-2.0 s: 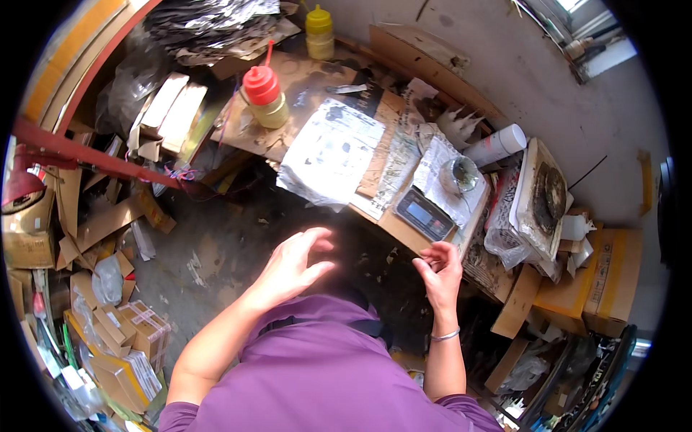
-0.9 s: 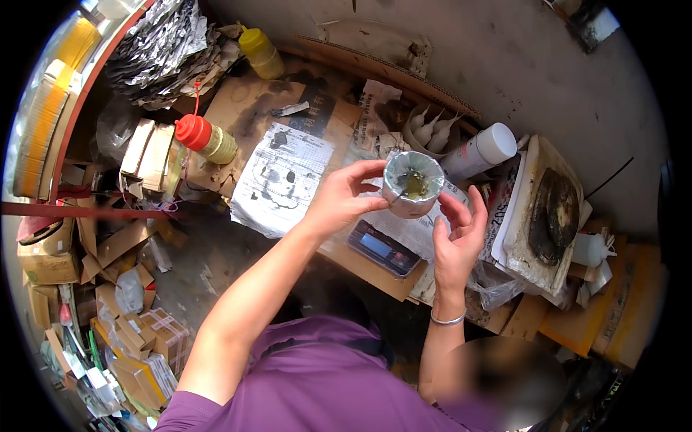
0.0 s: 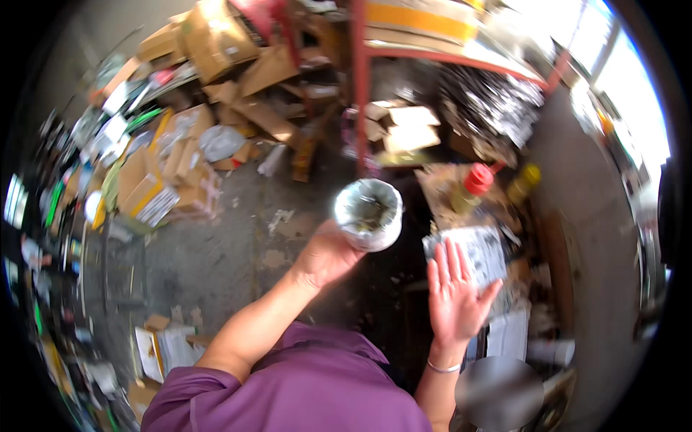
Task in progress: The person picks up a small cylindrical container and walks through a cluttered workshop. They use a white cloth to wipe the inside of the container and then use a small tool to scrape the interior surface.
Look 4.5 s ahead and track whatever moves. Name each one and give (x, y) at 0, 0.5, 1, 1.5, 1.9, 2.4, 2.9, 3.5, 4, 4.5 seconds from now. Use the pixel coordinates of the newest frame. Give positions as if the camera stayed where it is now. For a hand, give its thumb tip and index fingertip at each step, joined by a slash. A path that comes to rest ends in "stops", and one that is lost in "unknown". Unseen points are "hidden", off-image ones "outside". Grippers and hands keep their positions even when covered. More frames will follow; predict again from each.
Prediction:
small plastic-lined cup with stirring stick: (369, 215) (144, 269) (118, 322) (93, 315) (85, 323) (71, 315) (67, 320) (74, 359) (72, 363) (65, 360)
left hand: (351, 231)/(368, 205) (149, 288)/(153, 267) (126, 338)/(122, 330) (99, 323)/(96, 322) (91, 329)/(89, 329) (74, 319)/(74, 321) (69, 323)/(69, 325) (77, 364)/(75, 362) (74, 367)/(75, 367) (68, 365)/(67, 364)
right hand: (504, 278)/(459, 243) (269, 173)/(244, 184) (189, 179)/(184, 192) (120, 180)/(119, 188) (127, 208)/(129, 213) (148, 204)/(150, 206) (113, 246)/(114, 246) (123, 269)/(127, 268) (126, 281)/(129, 281) (94, 296)/(93, 294)

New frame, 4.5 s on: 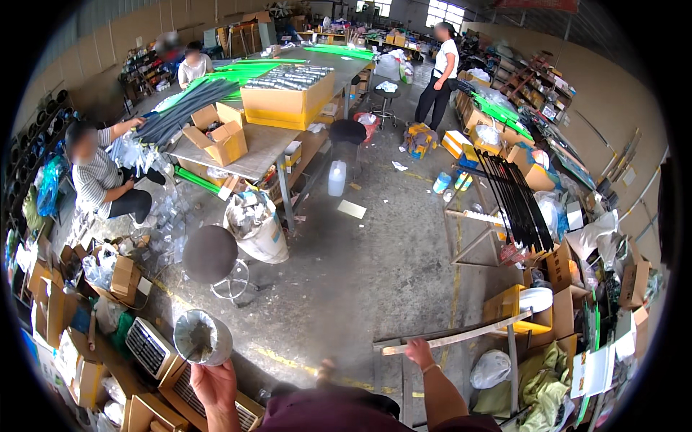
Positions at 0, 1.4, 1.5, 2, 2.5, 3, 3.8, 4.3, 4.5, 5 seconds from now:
small plastic-lined cup with stirring stick: (202, 338) (353, 111) (354, 104) (365, 97) (374, 75) (361, 75) (379, 65) (380, 59) stops
left hand: (190, 364)/(191, 344) (346, 110)/(346, 111) (350, 104)/(350, 104) (359, 97)/(360, 95) (369, 75)/(369, 75) (358, 74)/(360, 74) (377, 64)/(379, 64) (379, 59)/(378, 59) (375, 58)/(374, 58) (377, 54)/(375, 55)
right hand: (401, 350)/(405, 349) (431, 299)/(432, 300) (445, 259)/(445, 261) (413, 170)/(414, 172) (441, 193)/(443, 197) (431, 173)/(432, 174) (430, 157)/(429, 160) (432, 143)/(431, 146) (429, 136)/(429, 139) (430, 135)/(432, 138)

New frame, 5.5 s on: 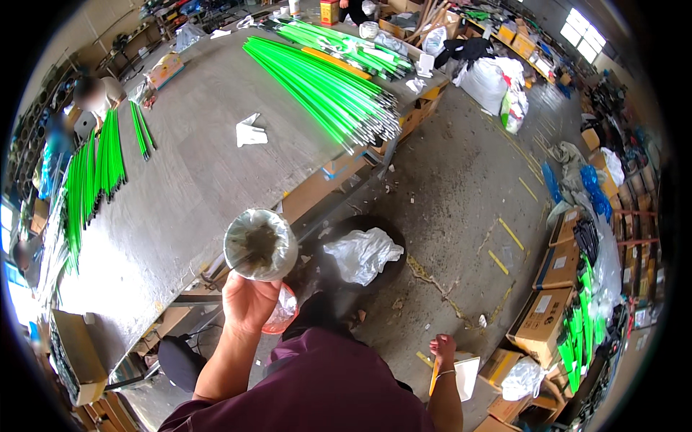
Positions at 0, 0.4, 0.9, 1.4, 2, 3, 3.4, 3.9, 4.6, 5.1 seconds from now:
small plastic-lined cup with stirring stick: (261, 245) (259, 201) (229, 184) (198, 225) (278, 264) (306, 402) outside outside outside outside
white wiping cloth: (251, 132) (251, 132) (251, 132) (250, 136) (352, 218) (375, 216) (318, 281) (245, 312) (246, 366) (238, 420)
left hand: (239, 273)/(250, 239) (237, 222)/(247, 199) (214, 203)/(222, 188) (194, 241)/(195, 223) (275, 284)/(267, 264) (319, 422)/(305, 404) outside outside outside outside
right hand: (436, 336)/(434, 338) (432, 277)/(432, 279) (374, 187)/(376, 182) (257, 141)/(250, 134) (350, 205)/(350, 212) (369, 211)/(369, 214) (320, 273)/(311, 280) (242, 311)/(240, 317) (244, 376)/(248, 372) (229, 428)/(233, 428)

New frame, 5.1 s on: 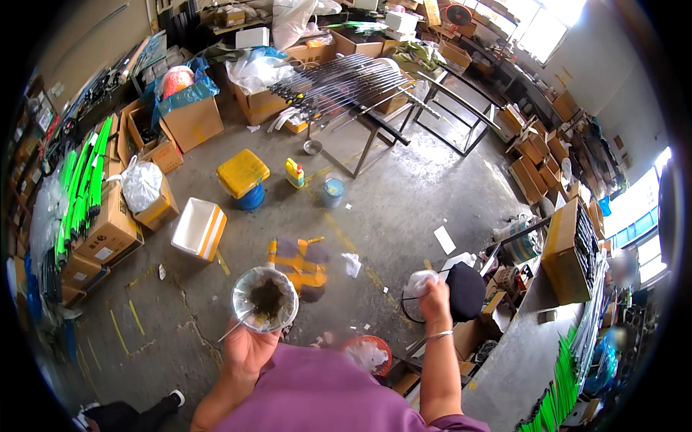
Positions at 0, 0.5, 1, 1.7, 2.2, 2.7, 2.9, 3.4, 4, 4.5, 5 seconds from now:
small plastic-lined cup with stirring stick: (265, 299) (275, 307) (294, 312) (314, 329) (313, 332) (261, 283) (249, 270) (240, 267) (250, 271) (220, 266) (194, 242)
white wiping cloth: (419, 283) (458, 248) (413, 322) (399, 333) (406, 354) (365, 345) (358, 349) (324, 314) (265, 304) (297, 297) (323, 315)
left hand: (246, 315)/(256, 289) (247, 320)/(264, 295) (262, 319)/(282, 302) (282, 335)/(304, 316) (279, 335)/(306, 317) (232, 287)/(257, 274) (220, 276)/(240, 265) (220, 274)/(239, 255) (229, 274)/(250, 259) (202, 274)/(216, 258) (181, 250)/(189, 236)
right hand: (431, 276)/(427, 271) (465, 238)/(457, 239) (420, 309)/(413, 319) (404, 325)/(403, 320) (421, 334)/(412, 341) (374, 344)/(378, 341) (365, 346)/(372, 345) (336, 321)/(336, 309) (278, 298)/(283, 284) (310, 295)/(316, 291) (337, 299)/(338, 295)

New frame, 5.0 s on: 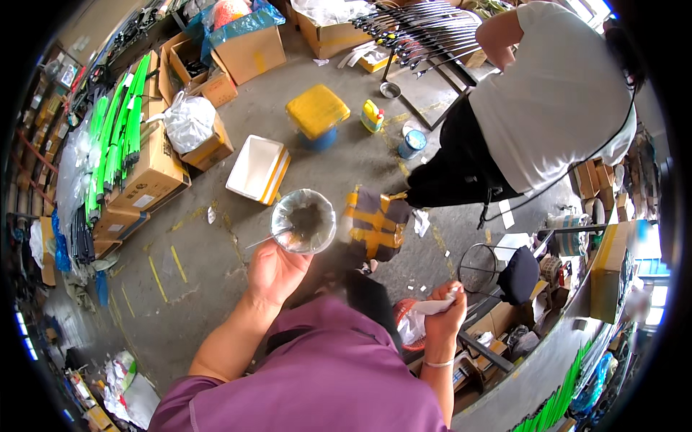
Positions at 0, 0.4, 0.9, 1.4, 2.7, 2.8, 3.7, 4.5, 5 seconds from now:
small plastic-lined cup with stirring stick: (304, 222) (364, 166) (347, 100) (286, 53) (287, 115) (287, 117) (285, 85) (311, 66) (322, 125)
white wiping cloth: (435, 306) (455, 256) (454, 228) (371, 125) (392, 108) (392, 106) (399, 116) (391, 203) (353, 296)
round metal bowl: (390, 90) (390, 90) (390, 90) (390, 90) (395, 94) (397, 95) (400, 103) (414, 183) (391, 284)
left hand: (283, 233)/(294, 213) (339, 172)/(354, 156) (331, 99)/(342, 93) (273, 53)/(283, 49) (282, 114)/(283, 114) (282, 116)/(283, 116) (279, 84)/(283, 82) (300, 58)/(318, 57) (314, 115)/(335, 119)
right hand: (451, 290)/(454, 286) (459, 247)/(457, 242) (457, 218)/(452, 219) (381, 119)/(377, 121) (392, 108)/(395, 103) (392, 107)/(394, 103) (398, 119)/(399, 117) (389, 209)/(397, 203) (354, 305)/(368, 298)

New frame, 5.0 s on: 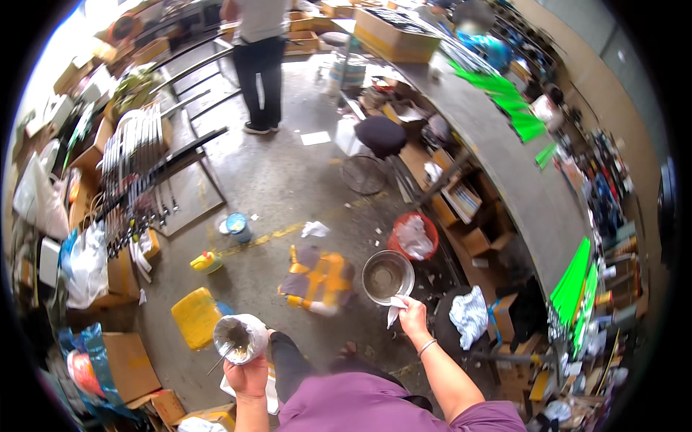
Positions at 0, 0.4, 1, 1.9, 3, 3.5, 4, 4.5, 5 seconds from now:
small plastic-lined cup with stirring stick: (240, 338) (346, 299) (415, 190) (457, 153) (437, 137) (446, 134) (449, 136) (447, 140) (459, 146)
white wiping cloth: (396, 309) (456, 325) (498, 253) (498, 180) (498, 164) (495, 164) (504, 158) (490, 166) (479, 194)
round metal bowl: (387, 276) (468, 290) (511, 209) (504, 150) (500, 146) stops
left hand: (229, 344)/(235, 325) (328, 302)/(342, 284) (402, 188)/(412, 177) (450, 150)/(452, 143) (428, 134)/(432, 128) (439, 131)/(441, 125) (439, 133)/(444, 127) (441, 138)/(440, 133) (448, 141)/(453, 140)
right hand: (405, 308)/(398, 296) (461, 325)/(459, 314) (503, 251)/(501, 243) (502, 179)/(499, 174) (498, 154)/(497, 159) (498, 159)/(495, 158) (502, 158)/(502, 155) (492, 163)/(490, 164) (478, 190)/(480, 194)

